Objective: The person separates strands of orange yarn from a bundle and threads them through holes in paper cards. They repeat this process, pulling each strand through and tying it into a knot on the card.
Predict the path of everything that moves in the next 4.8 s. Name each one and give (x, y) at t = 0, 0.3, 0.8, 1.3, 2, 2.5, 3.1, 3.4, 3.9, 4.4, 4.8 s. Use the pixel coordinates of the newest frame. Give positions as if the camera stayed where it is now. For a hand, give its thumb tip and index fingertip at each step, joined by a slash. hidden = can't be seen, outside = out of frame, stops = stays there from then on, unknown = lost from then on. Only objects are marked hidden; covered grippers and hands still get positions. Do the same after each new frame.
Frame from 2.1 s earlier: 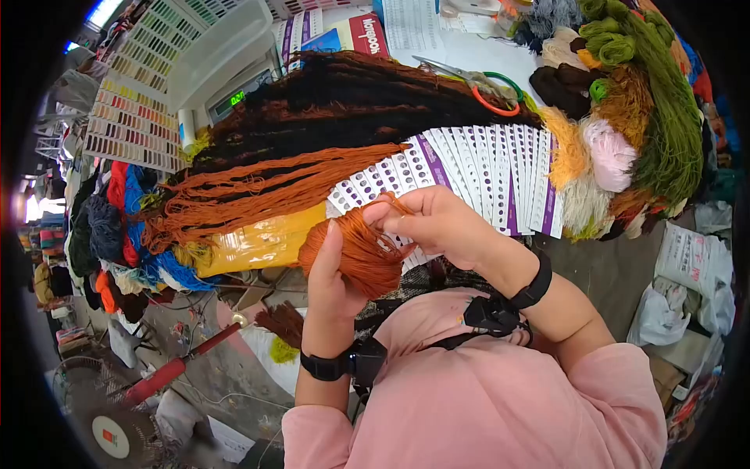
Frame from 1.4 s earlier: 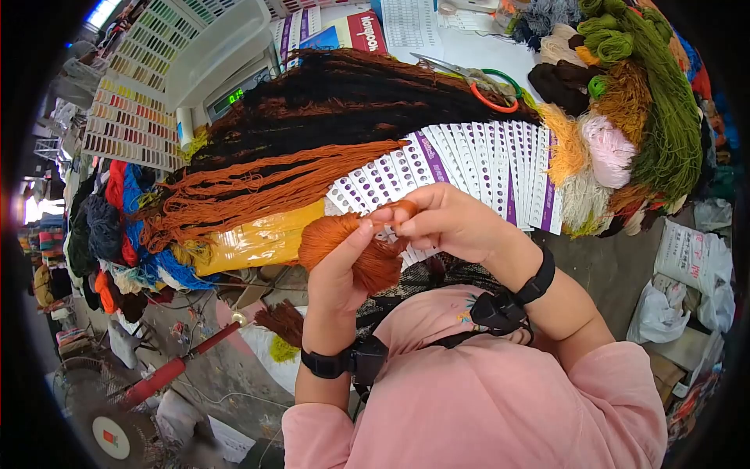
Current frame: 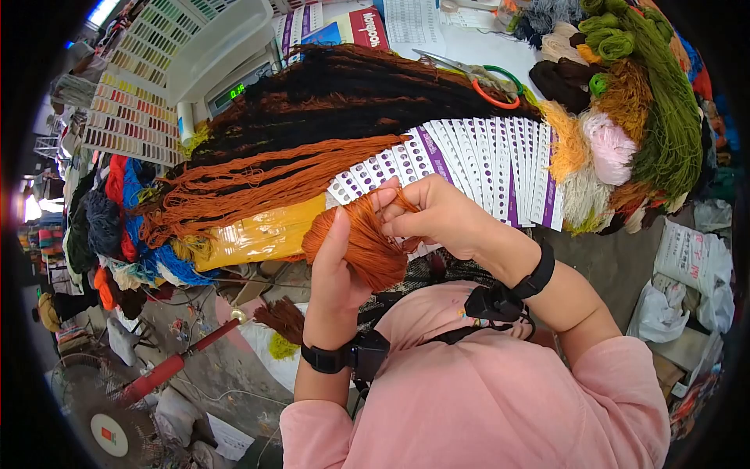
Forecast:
orange yarn bundle: (357, 244) (354, 242) (344, 235) (291, 284) (394, 153) (392, 146) (380, 146) (401, 142) (261, 211) (278, 226) (354, 228)
orange yarn strands: hidden hidden (411, 233) (496, 145) (505, 97) (504, 96) (504, 98) (492, 110) (339, 149) (316, 150) hidden
white and purple punched card: hidden hidden hidden (436, 185) (446, 181) (448, 180) (447, 174) (451, 176) (448, 180) hidden hidden
left hand: (335, 207)/(387, 189) (341, 208)/(378, 191) (383, 224)/(385, 235) (201, 313)/(208, 302) (431, 137)/(432, 139) (427, 131)/(431, 135) (409, 124)/(413, 126) (429, 127)/(433, 126) (216, 139)/(219, 153) (285, 213)/(300, 211) (352, 185)/(382, 182)
right hand: (390, 230)/(392, 233) (391, 222)/(393, 225) (442, 228)/(443, 233) (639, 72)/(639, 77) (444, 127)/(449, 125) (434, 147)/(435, 126) (436, 141)/(437, 123) (447, 131)/(443, 121) (430, 141)/(435, 124) (431, 150)/(437, 130) (397, 188)/(395, 190)

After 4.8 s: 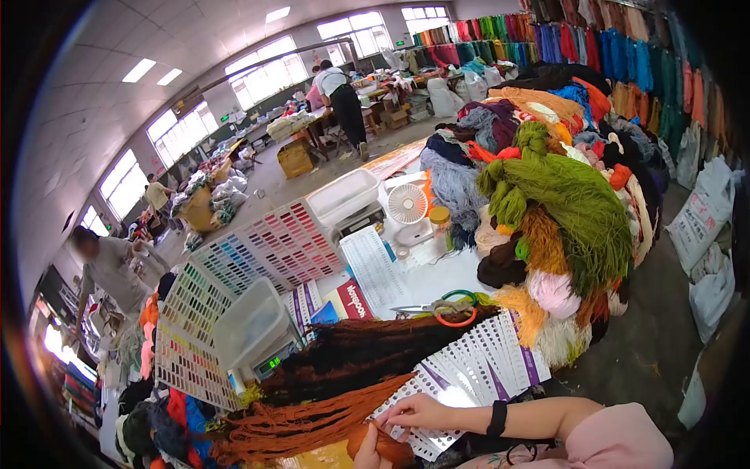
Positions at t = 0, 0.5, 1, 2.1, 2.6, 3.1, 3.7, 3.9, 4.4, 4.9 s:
left hand: (369, 425)/(387, 419) (386, 427)/(393, 418) (381, 431)/(391, 425) (384, 428)/(394, 419) (385, 429)/(394, 420) (371, 435)/(388, 416) (361, 435)/(386, 420) (362, 435)/(388, 421) (367, 433)/(391, 419) (362, 438)/(390, 429)
right hand: (396, 420)/(396, 421) (400, 429)/(400, 433) (402, 426)/(398, 428) (398, 427)/(398, 430) (404, 424)/(401, 425) (393, 428)/(392, 433) (398, 427)/(398, 429) (396, 438)/(395, 440) (394, 436)/(395, 438) (404, 426)/(403, 427)

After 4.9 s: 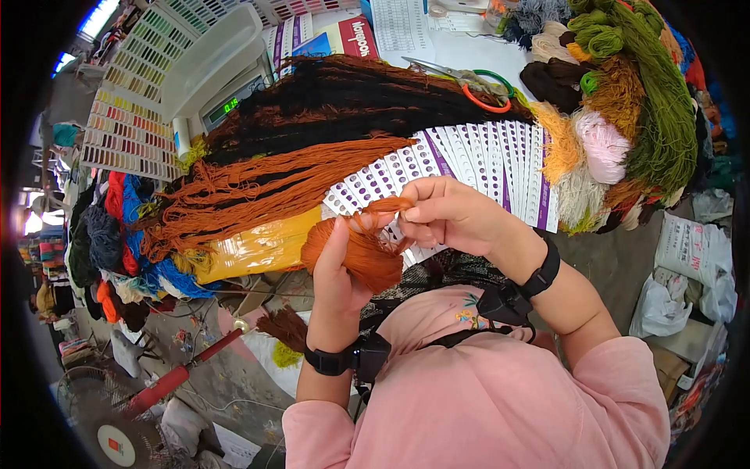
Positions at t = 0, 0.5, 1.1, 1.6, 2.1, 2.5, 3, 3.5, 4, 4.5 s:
orange yarn bundle: (355, 251) (362, 253) (360, 254) (350, 251) (337, 246) (312, 269) (278, 282) (399, 158) (400, 150) (386, 152)
orange yarn strands: hidden hidden hidden hidden (399, 238) (470, 158) (500, 125) (514, 109) stops
left hand: (330, 219)/(382, 213) (350, 220)/(387, 191) (354, 230)/(380, 192) (353, 219)/(376, 194) (356, 227)/(363, 244) (223, 274)/(228, 268) (229, 241)/(240, 228) (434, 139)/(437, 146) (433, 135)/(436, 138) (412, 128)/(414, 130)
right hand: (409, 213)/(405, 215) (381, 213)/(378, 219) (390, 209)/(383, 213) (382, 215)/(365, 210) (424, 238)/(424, 238) (586, 84)/(571, 77) (605, 44)/(598, 44) (448, 131)/(450, 128) (441, 147)/(442, 130) (443, 144)/(445, 128)

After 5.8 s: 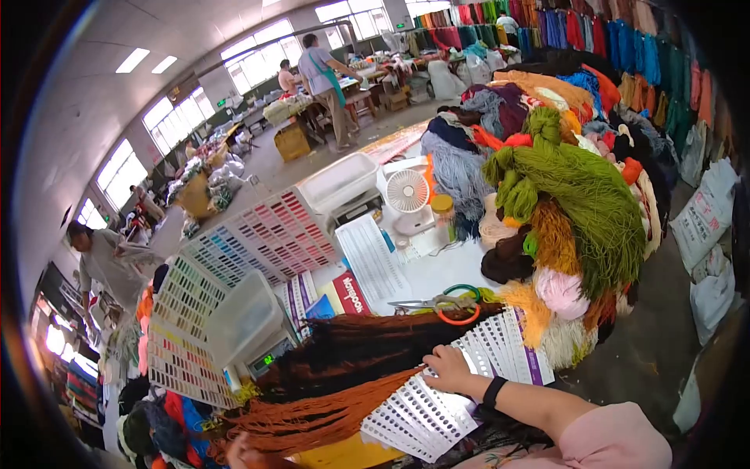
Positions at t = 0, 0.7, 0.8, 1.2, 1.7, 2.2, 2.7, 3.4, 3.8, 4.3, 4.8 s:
orange yarn bundle: (260, 460) (372, 457) (380, 458) (380, 457) (374, 460) (376, 460) stops
left hand: (247, 438)/(253, 440) (366, 439)/(387, 427) (371, 439)/(391, 428) (371, 443)/(396, 425) (381, 446)/(392, 432) (381, 445)/(391, 434) (374, 444)/(389, 431) (370, 447)/(390, 429) (368, 450)/(388, 430) (375, 446)/(386, 435) (362, 446)/(388, 429)
right hand: (428, 376)/(427, 361) (389, 436)/(388, 440) (390, 438)/(388, 442) (397, 443)/(394, 445) stops

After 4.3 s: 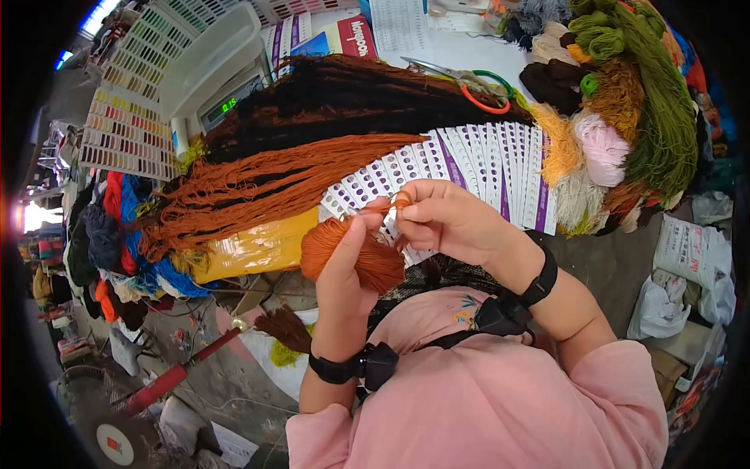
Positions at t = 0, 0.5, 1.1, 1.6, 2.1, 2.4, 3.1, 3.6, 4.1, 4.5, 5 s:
orange yarn bundle: (353, 254) (355, 253) (357, 257) (354, 260) (353, 261) (358, 258) (349, 259) (321, 257) (274, 287) (403, 156) (407, 151)
orange yarn strands: hidden hidden hidden hidden hidden hidden hidden (419, 226) (624, 101) (532, 112) (520, 118)
left hand: (352, 223)/(374, 206) (332, 218)/(381, 196) (331, 227)/(381, 204) (346, 231)/(379, 213) (329, 230)/(372, 205) (327, 229)/(377, 197) (351, 237)/(363, 223) (285, 230)/(294, 240) (203, 265)/(214, 250) (439, 136)/(436, 136) (442, 137)/(443, 139)
right hand: (407, 214)/(401, 217) (393, 219)/(389, 223) (393, 228)/(383, 226) (388, 234)/(383, 235) (402, 218)/(382, 219) (382, 239)/(379, 239) (395, 228)/(387, 233) (495, 203)/(489, 205) (690, 80)/(681, 74) (464, 128)/(466, 128) (449, 151)/(452, 129)

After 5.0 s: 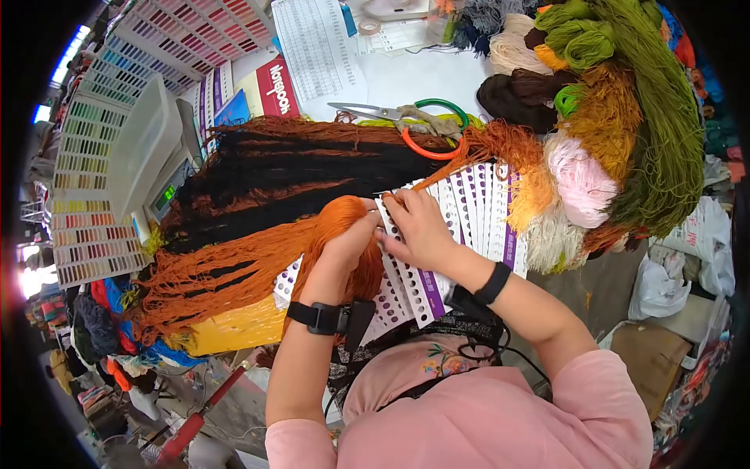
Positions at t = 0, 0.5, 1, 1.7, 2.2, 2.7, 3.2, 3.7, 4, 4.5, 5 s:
orange yarn bundle: (345, 234) (330, 240) (358, 235) (231, 343) (292, 374) (291, 391) (294, 400) (290, 403) (293, 405) (287, 404) (285, 403)
orange yarn strands: (480, 149) (476, 150) (468, 157) (287, 228) (287, 228) (287, 228) hidden hidden hidden hidden hidden
left hand: (381, 209)/(383, 210) (358, 204)/(362, 206) (386, 215)/(386, 209) (173, 299)/(185, 281) (274, 355)/(312, 320) (274, 374)/(308, 336) (274, 392)/(301, 343) (265, 391)/(296, 354) (268, 399)/(299, 360) (278, 388)/(297, 363) (276, 386)/(295, 365)
right hand: (389, 231)/(390, 203) (394, 223)/(394, 203) (404, 206)/(400, 194) (385, 225)/(390, 203) (322, 349)/(320, 352) (317, 367)/(315, 371) (319, 374)/(320, 378) (316, 378)/(306, 377) (318, 375)/(311, 374) (313, 385)/(313, 386) (322, 382)/(320, 381)

